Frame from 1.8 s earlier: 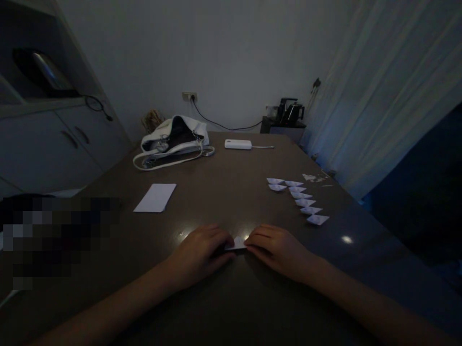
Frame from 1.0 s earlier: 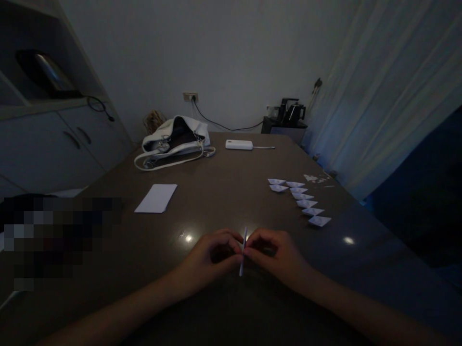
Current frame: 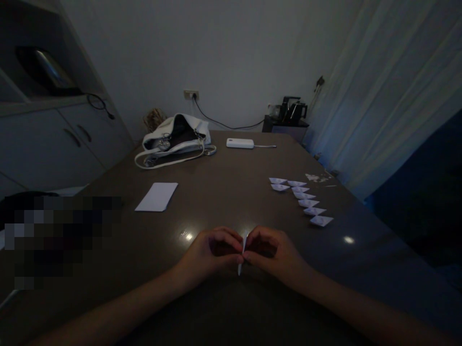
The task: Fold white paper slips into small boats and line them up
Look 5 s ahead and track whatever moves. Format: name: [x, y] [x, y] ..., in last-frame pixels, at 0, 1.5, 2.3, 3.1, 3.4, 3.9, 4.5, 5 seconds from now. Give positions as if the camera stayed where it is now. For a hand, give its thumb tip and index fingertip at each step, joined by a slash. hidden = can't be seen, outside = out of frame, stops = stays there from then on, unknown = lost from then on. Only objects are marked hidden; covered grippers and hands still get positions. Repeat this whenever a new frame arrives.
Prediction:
white folded paper slip: [243, 254] [252, 256] [251, 265] [243, 244] [243, 245] [244, 247] [243, 252] [246, 256]
left hand: [245, 261]/[244, 254] [245, 261]/[249, 251] [249, 271]/[254, 262] [248, 254]/[242, 261] [242, 243]/[236, 260] [241, 246]/[236, 258] [236, 249]/[240, 249] [240, 260]/[242, 261]
right hand: [243, 256]/[245, 250] [244, 257]/[244, 237] [246, 266]/[240, 241] [244, 252]/[241, 248] [244, 253]/[244, 255] [246, 248]/[247, 256] [242, 249]/[235, 244] [244, 258]/[240, 257]

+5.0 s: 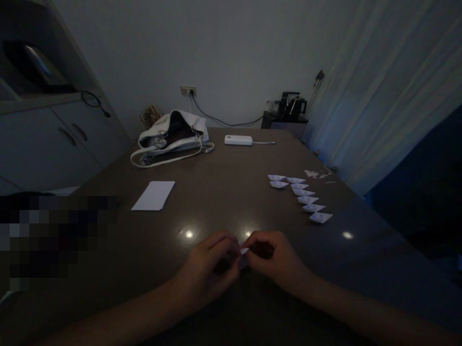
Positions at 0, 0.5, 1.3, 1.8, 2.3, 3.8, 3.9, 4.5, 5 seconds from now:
white folded paper slip: [244, 255] [245, 250] [247, 252] [245, 256] [239, 252] [241, 243] [241, 245] [240, 253] [244, 255]
left hand: [238, 259]/[240, 260] [236, 255]/[246, 255] [241, 253]/[244, 251] [244, 262]/[244, 264] [234, 241]/[235, 244] [238, 242]/[240, 234] [240, 245]/[241, 236] [241, 252]/[240, 245] [237, 250]/[239, 250]
right hand: [242, 257]/[238, 256] [243, 249]/[240, 248] [244, 253]/[243, 253] [243, 262]/[244, 261] [241, 252]/[243, 221] [250, 241]/[243, 243] [248, 239]/[244, 244] [240, 259]/[240, 248] [241, 248]/[240, 248]

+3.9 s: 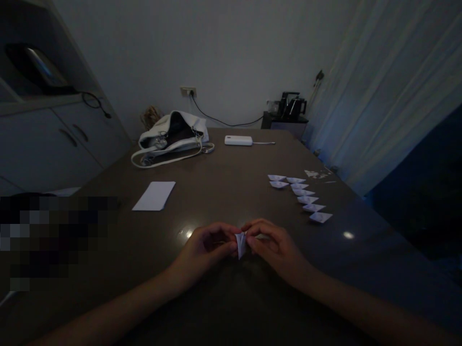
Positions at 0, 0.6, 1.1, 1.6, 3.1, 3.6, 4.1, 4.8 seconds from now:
white folded paper slip: [241, 244] [240, 252] [244, 255] [243, 259] [244, 253] [243, 262] [238, 263] [244, 250]
left hand: [240, 245]/[241, 236] [241, 251]/[240, 245] [237, 250]/[239, 250] [241, 254]/[241, 258] [243, 249]/[239, 254] [243, 248]/[240, 255] [241, 246]/[238, 252] [240, 244]/[232, 264]
right hand: [248, 239]/[244, 243] [240, 258]/[240, 248] [241, 247]/[240, 247] [243, 254]/[243, 253] [244, 245]/[243, 245] [243, 248]/[242, 252] [239, 256]/[241, 260] [243, 246]/[249, 254]

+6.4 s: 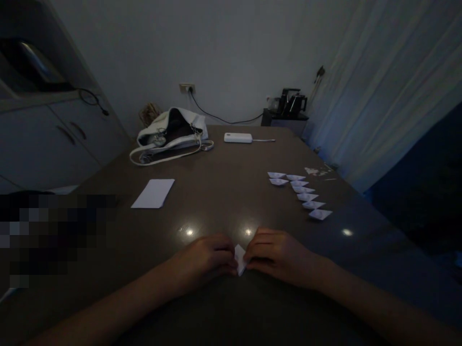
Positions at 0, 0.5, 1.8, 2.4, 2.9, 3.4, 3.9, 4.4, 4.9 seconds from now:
white folded paper slip: [240, 259] [239, 260] [239, 227] [237, 222] stops
left hand: [236, 268]/[236, 269] [232, 262]/[233, 265] [233, 225]/[230, 226] [230, 222]/[229, 222] [231, 216]/[229, 220] [233, 216]/[228, 220] [234, 216]/[227, 220] [233, 216]/[228, 215] [231, 217]/[234, 219]
right hand: [248, 265]/[247, 265] [246, 267]/[246, 267] [247, 228]/[245, 229] [245, 221]/[244, 224] [243, 218]/[245, 221] [243, 218]/[245, 221] [244, 217]/[245, 220] [245, 217]/[243, 217] [256, 222]/[236, 222]

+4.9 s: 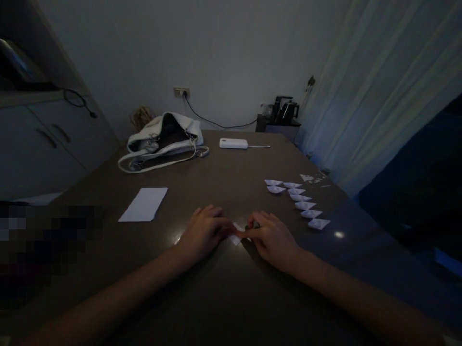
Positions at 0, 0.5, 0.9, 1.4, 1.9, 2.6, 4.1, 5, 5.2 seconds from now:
left hand: [228, 230]/[232, 231] [227, 230]/[231, 230] [225, 230]/[230, 229] [228, 231]/[230, 226] [233, 233]/[232, 233] [233, 243]/[234, 243] [232, 234]/[235, 233] [216, 239]/[232, 243] [213, 238]/[229, 243]
right hand: [255, 234]/[234, 234] [260, 232]/[245, 236] [258, 235]/[240, 233] [254, 237]/[240, 236] [241, 236]/[240, 232] [245, 243]/[241, 245] [244, 236]/[240, 235] stops

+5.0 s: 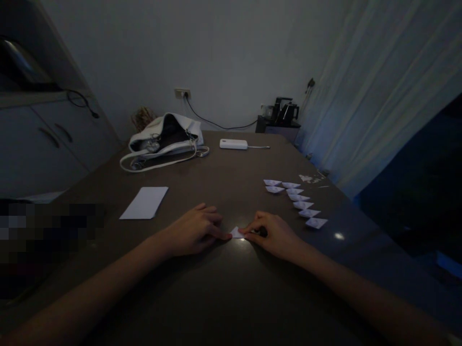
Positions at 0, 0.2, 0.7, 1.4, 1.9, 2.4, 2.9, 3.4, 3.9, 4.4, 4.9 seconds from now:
left hand: [214, 236]/[230, 241] [211, 236]/[227, 241] [218, 236]/[226, 241] [238, 243]/[241, 231] [240, 232]/[245, 228] [242, 235]/[246, 233] [242, 236]/[245, 235] [246, 254]/[248, 231] [243, 239]/[244, 237] [242, 235]/[240, 239] [244, 238]/[242, 240]
right hand: [245, 235]/[239, 232] [245, 235]/[239, 231] [246, 237]/[238, 239] [254, 240]/[248, 240] [242, 235]/[244, 239] [243, 236]/[244, 240] [245, 238]/[244, 242] [246, 236]/[248, 235] [241, 237]/[246, 237] [242, 236]/[243, 237] [248, 232]/[249, 237]

